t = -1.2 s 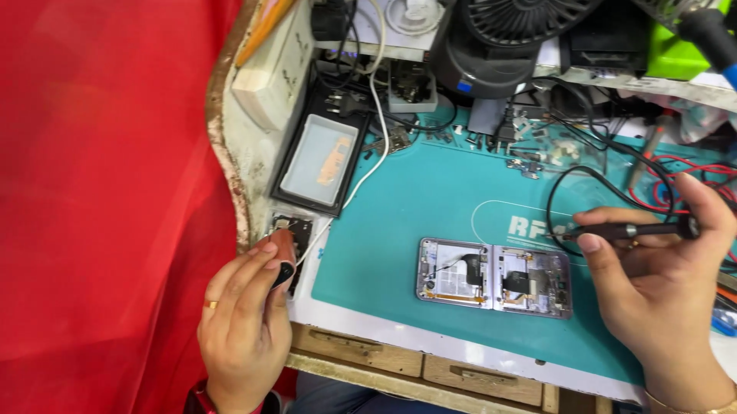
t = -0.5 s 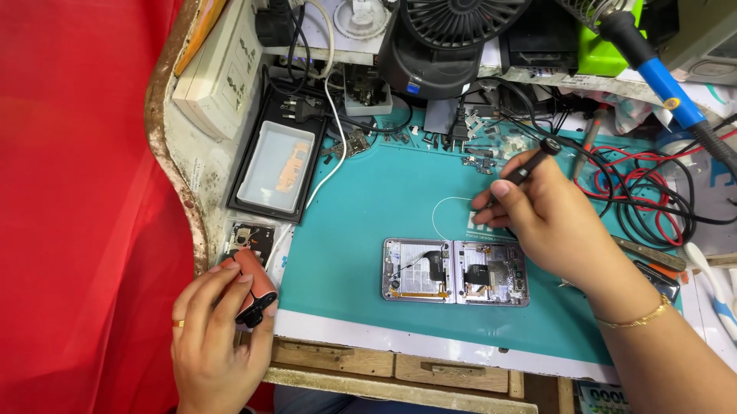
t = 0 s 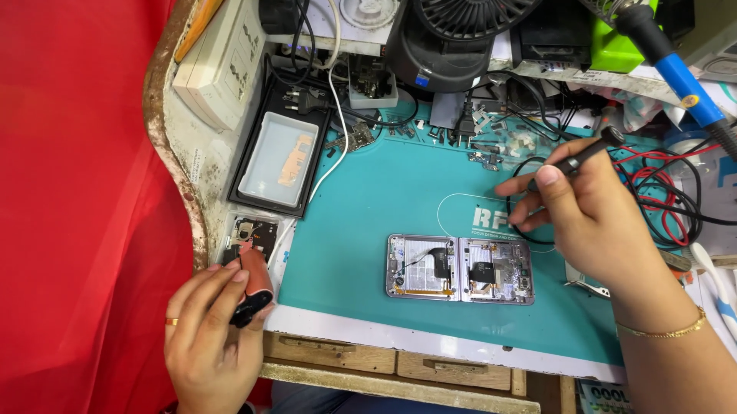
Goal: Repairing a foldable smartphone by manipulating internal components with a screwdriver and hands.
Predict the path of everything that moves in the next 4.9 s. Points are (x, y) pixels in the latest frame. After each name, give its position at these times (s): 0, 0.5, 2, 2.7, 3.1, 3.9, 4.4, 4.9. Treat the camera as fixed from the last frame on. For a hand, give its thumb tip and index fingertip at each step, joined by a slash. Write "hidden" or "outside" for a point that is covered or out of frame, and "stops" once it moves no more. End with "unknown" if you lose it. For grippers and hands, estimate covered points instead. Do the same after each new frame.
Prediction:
black precision screwdriver: (572, 162) (526, 224) (506, 234) (508, 221) (516, 224) (519, 228) stops
copper-colored cylindrical tool with black end: (253, 282) (216, 372) hidden hidden hidden hidden hidden hidden
left hand: (266, 298)/(244, 276) (189, 371)/(215, 312) (532, 334)/(530, 346) (540, 335)/(534, 342) (535, 330)/(533, 338) (540, 334)/(527, 344) (543, 332)/(528, 345) (552, 329)/(527, 340)
right hand: (544, 169)/(551, 173) (504, 239)/(533, 196) (482, 243)/(511, 235) (491, 239)/(518, 207) (494, 239)/(528, 208) (496, 240)/(533, 213) stops

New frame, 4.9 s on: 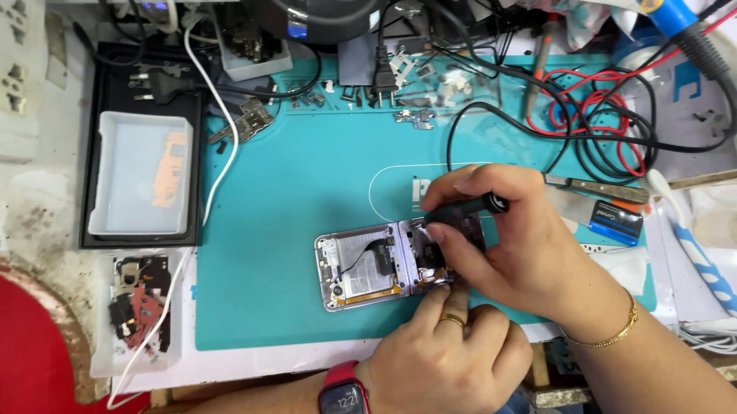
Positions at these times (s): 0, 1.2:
black precision screwdriver: (463, 209) (479, 153)
right hand: (440, 230)/(471, 192) (450, 164)/(461, 164)

